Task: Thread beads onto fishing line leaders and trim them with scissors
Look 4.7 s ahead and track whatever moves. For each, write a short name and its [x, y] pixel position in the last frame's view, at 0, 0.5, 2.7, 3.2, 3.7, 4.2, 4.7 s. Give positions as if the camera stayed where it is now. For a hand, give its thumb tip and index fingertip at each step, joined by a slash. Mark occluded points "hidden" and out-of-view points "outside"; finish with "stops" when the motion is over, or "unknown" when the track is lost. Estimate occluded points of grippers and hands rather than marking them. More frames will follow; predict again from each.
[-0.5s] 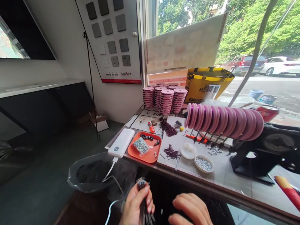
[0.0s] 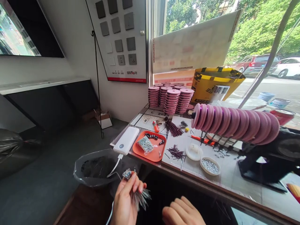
bundle of fishing line leaders with blue beads: [131, 181] [149, 188] [145, 162] [146, 139] [157, 175] [158, 176] [158, 180]
pinch of small blue beads: hidden hidden hidden [160, 140] [163, 179] [165, 181] [169, 188]
left hand: [137, 172]/[133, 181] [159, 186]/[156, 191] [158, 162]/[158, 164] [169, 148]/[165, 146] [163, 176]/[162, 183] [163, 179]/[164, 183] [167, 186]/[168, 187]

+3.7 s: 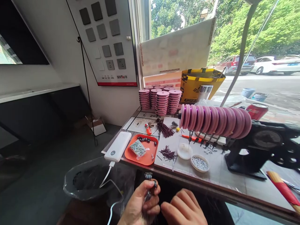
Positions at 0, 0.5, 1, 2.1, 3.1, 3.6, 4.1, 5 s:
bundle of fishing line leaders with blue beads: [148, 181] [149, 182] [150, 186] [144, 184] [150, 188] [147, 188] stops
pinch of small blue beads: [155, 184] [156, 186] [161, 193] hidden hidden hidden hidden hidden
left hand: [154, 182]/[154, 189] [155, 184]/[157, 189] [159, 191]/[161, 192] [157, 185]/[157, 188] [157, 191]/[156, 188] unknown
right hand: [165, 202]/[166, 213] [165, 202]/[167, 215] [171, 197]/[168, 199] [168, 198]/[168, 205] [163, 202]/[165, 209] [168, 195]/[168, 202] [165, 201]/[166, 207] [165, 199]/[166, 207]

